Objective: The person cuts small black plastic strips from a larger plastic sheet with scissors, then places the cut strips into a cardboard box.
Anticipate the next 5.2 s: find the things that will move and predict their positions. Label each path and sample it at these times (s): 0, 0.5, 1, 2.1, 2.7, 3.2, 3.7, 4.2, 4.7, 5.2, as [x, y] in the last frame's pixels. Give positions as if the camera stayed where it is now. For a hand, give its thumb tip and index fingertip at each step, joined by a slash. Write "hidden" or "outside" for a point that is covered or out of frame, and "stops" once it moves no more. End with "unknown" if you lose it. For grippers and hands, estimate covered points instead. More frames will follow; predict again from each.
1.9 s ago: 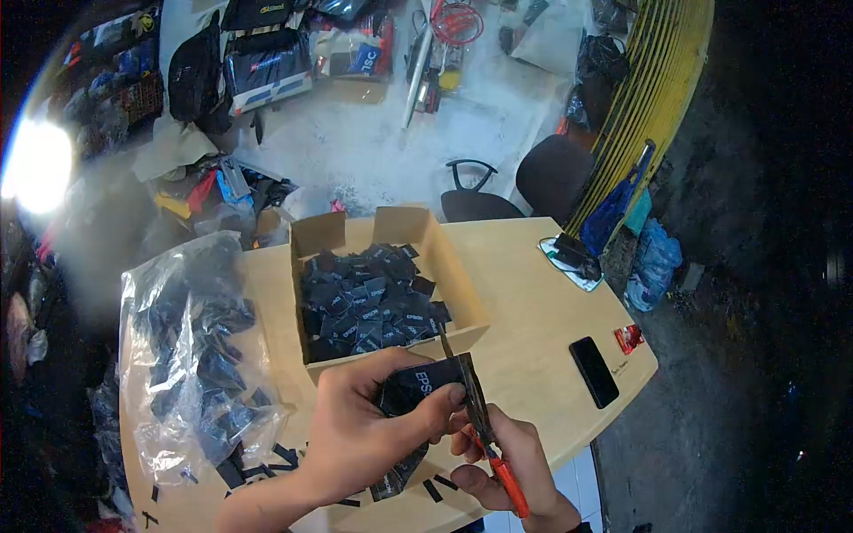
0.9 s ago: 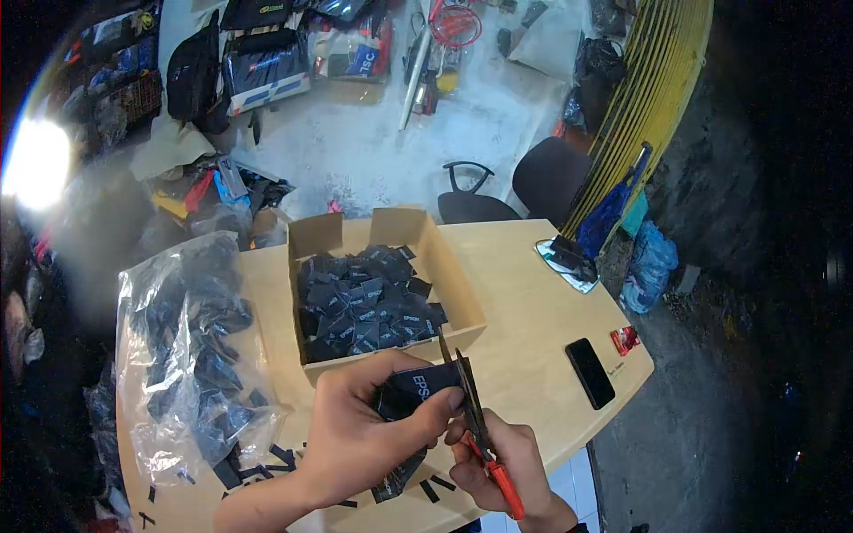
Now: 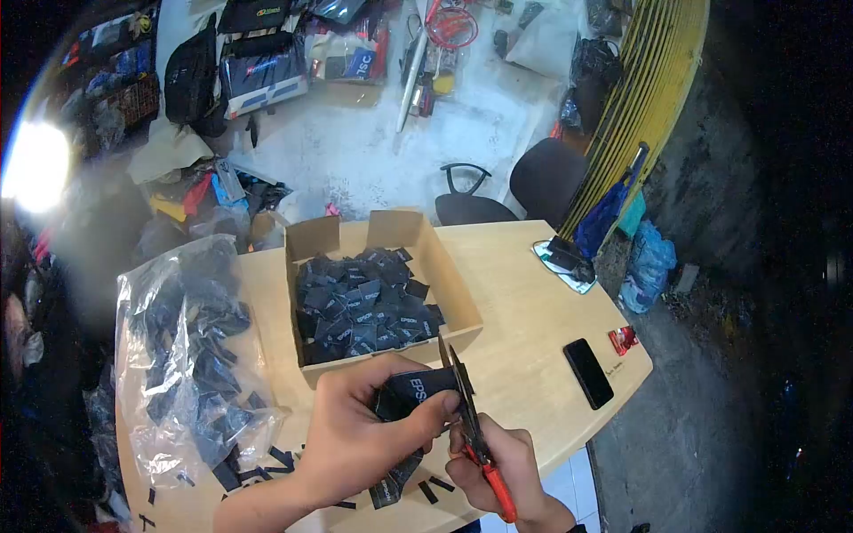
orange-handled scissors: [476, 436] [478, 438] [479, 444] [532, 326] [487, 283] [458, 350] [438, 354] [485, 304] [482, 296] [443, 366]
black EPSON label strip bundle: [409, 401] [412, 404] [418, 410] [424, 385] [402, 327] [376, 302] [381, 311] [394, 330] [389, 325] [381, 312]
left hand: [451, 398]/[440, 394] [456, 406]/[441, 400] [461, 415]/[450, 406] [444, 385]/[446, 392] [406, 335]/[406, 337] [380, 304]/[385, 310] [385, 316]/[391, 317] [403, 337]/[403, 339] [396, 327]/[398, 334] [388, 318]/[388, 324]
right hand: [435, 464]/[455, 444] [438, 465]/[462, 449] [438, 464]/[461, 451] [472, 357]/[486, 328] [446, 303]/[457, 287] [434, 358]/[443, 358] [417, 372]/[427, 364] [442, 319]/[457, 301] [434, 309]/[453, 289] [417, 382]/[434, 376]

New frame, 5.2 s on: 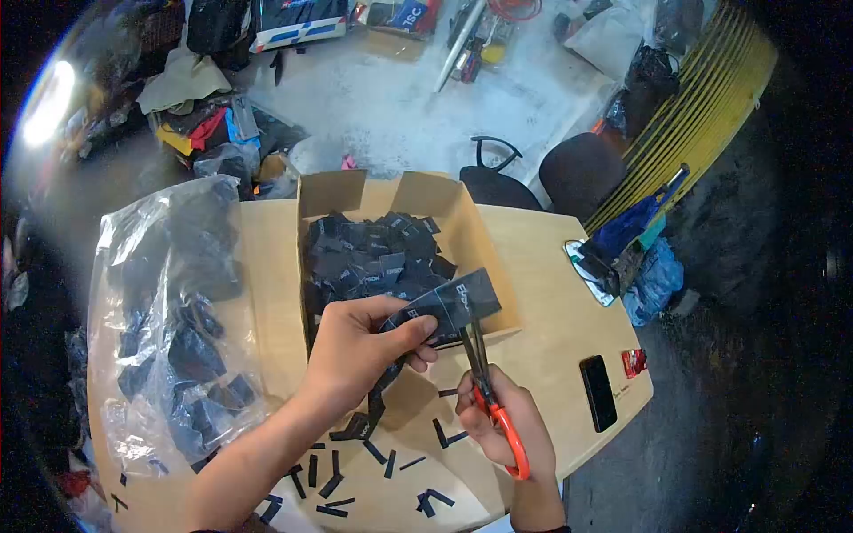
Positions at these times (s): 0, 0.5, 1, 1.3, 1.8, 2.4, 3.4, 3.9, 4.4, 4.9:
orange-handled scissors: [484, 390] [473, 385] [467, 381] [467, 381] [467, 382] [465, 383] [465, 385] [463, 382] [478, 377] [529, 330]
black EPSON label strip bundle: [420, 314] [417, 323] [414, 325] [413, 325] [413, 325] [412, 325] [412, 325] [409, 324] [410, 323] [426, 367]
left hand: [429, 325]/[426, 331] [436, 334]/[430, 339] [436, 336]/[431, 339] [437, 337]/[432, 337] [436, 336]/[429, 337] [436, 339]/[427, 338] [434, 341]/[425, 339] [435, 339]/[426, 340] [434, 335]/[425, 339] [468, 379]/[466, 372]
right hand: [455, 411]/[467, 395] [441, 404]/[457, 394] [431, 404]/[450, 388] [434, 400]/[449, 389] [427, 407]/[449, 389] [430, 397]/[455, 394] [435, 397]/[457, 398] [434, 394]/[455, 397] [444, 381]/[461, 390] [465, 350]/[486, 320]

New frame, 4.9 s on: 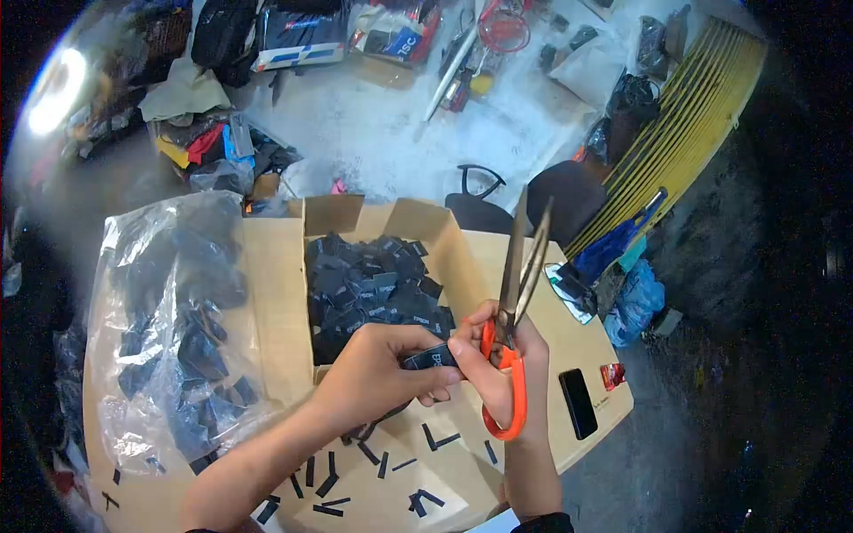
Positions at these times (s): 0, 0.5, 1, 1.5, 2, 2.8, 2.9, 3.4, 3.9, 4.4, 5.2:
orange-handled scissors: [507, 329] [527, 309] [480, 410] [451, 387] [446, 381] stops
black EPSON label strip bundle: [421, 361] [425, 339] [402, 319] [397, 324] [395, 323] [395, 324] [395, 324] [395, 325] [393, 324] stops
left hand: [457, 370]/[455, 367] [433, 349]/[433, 351] [416, 322]/[417, 325] [415, 330]/[412, 332] stops
right hand: [454, 347]/[471, 322] [483, 313]/[502, 295] [455, 422]/[465, 410] [430, 404]/[432, 394] [419, 402]/[428, 387] [420, 400]/[429, 390] [419, 399]/[431, 390] [420, 395]/[436, 396] stops

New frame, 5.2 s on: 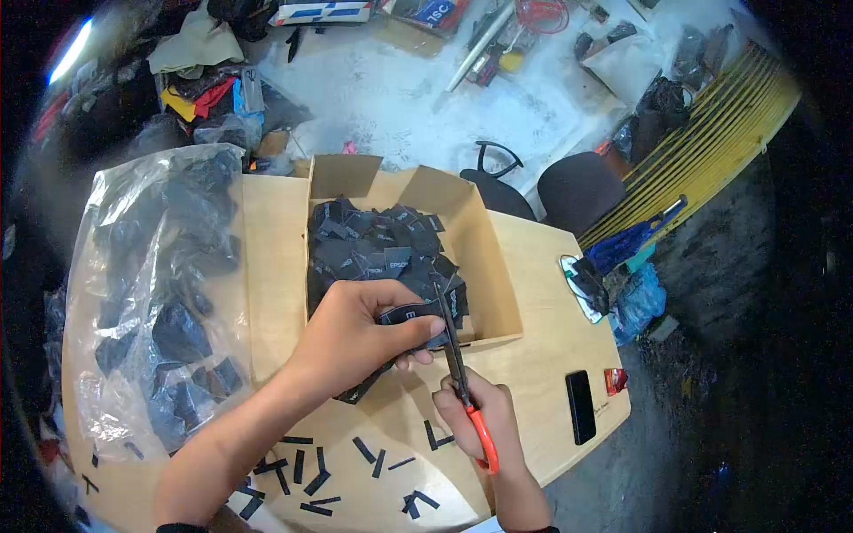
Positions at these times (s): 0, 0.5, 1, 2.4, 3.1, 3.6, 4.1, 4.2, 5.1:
orange-handled scissors: [460, 381] [459, 382] [457, 381] [579, 369] [581, 340] [500, 369] [461, 370] stops
black EPSON label strip bundle: [405, 316] [402, 316] [402, 316] [460, 385] [457, 345] [424, 298] [413, 305] stops
left hand: [435, 325]/[430, 327] [433, 318]/[423, 327] [433, 316]/[423, 326] [485, 384]/[477, 378] [454, 353]/[450, 349] [424, 302]/[423, 307] [429, 314]/[424, 308] [429, 317]/[426, 310] [432, 326]/[427, 322]
right hand: [431, 395]/[447, 398] [430, 395]/[447, 399] [430, 396]/[444, 399] [508, 385]/[536, 353] [527, 343]/[547, 327] [476, 375]/[480, 368] [429, 392]/[442, 385] [431, 390]/[442, 381] [419, 395]/[435, 377]

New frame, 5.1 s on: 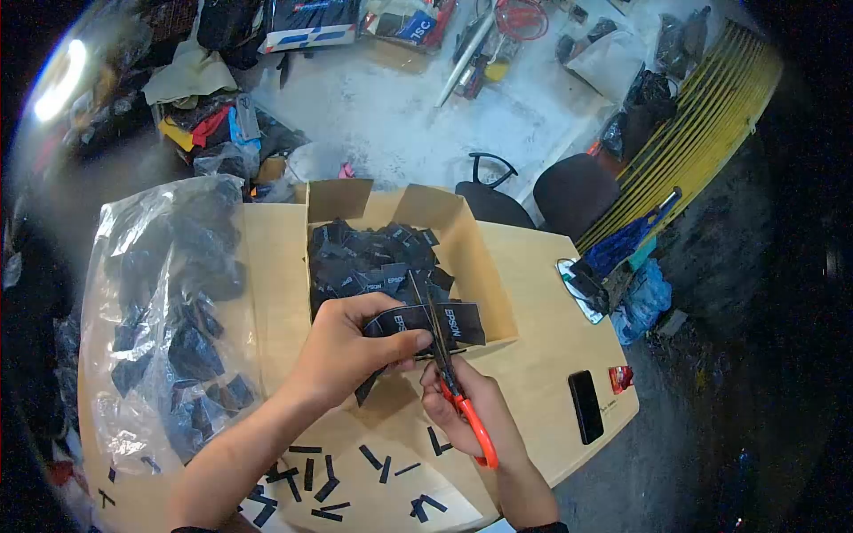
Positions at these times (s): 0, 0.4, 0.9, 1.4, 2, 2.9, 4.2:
orange-handled scissors: [448, 374] [447, 373] [447, 373] [447, 374] [447, 374] [447, 374] [557, 374]
black EPSON label strip bundle: [399, 321] [396, 320] [396, 320] [395, 318] [392, 317] [391, 318] [454, 394]
left hand: [420, 335]/[417, 331] [422, 335]/[415, 333] [420, 333]/[412, 332] [422, 337]/[410, 333] [420, 327]/[412, 334] [422, 330]/[409, 337] [473, 402]/[480, 394]

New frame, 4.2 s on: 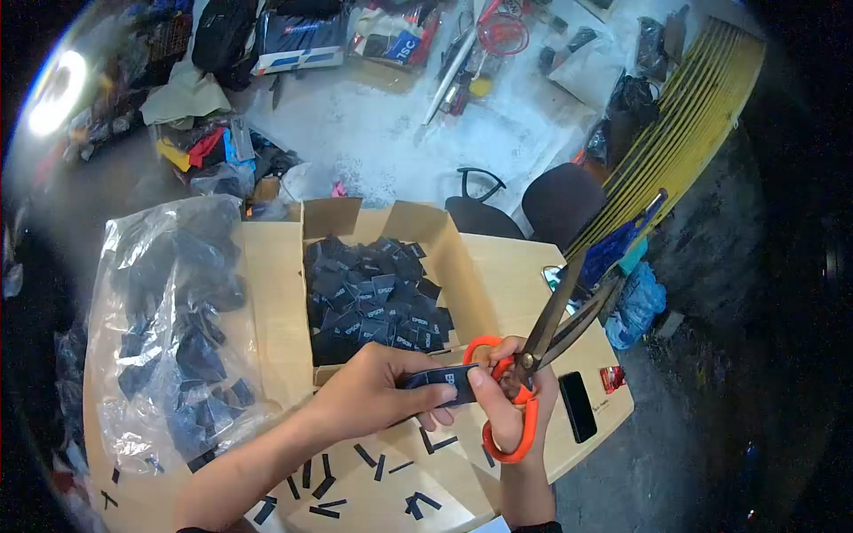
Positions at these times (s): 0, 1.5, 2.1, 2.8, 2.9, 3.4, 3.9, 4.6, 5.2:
orange-handled scissors: [528, 362] [449, 372] [438, 373] stops
black EPSON label strip bundle: [435, 384] [383, 312] [383, 315] stops
left hand: [451, 389]/[459, 384] [397, 314]/[398, 324] stops
right hand: [473, 374]/[493, 353] [429, 385]/[431, 373] [418, 389]/[423, 379] [415, 383]/[425, 385] [415, 381]/[425, 384] stops

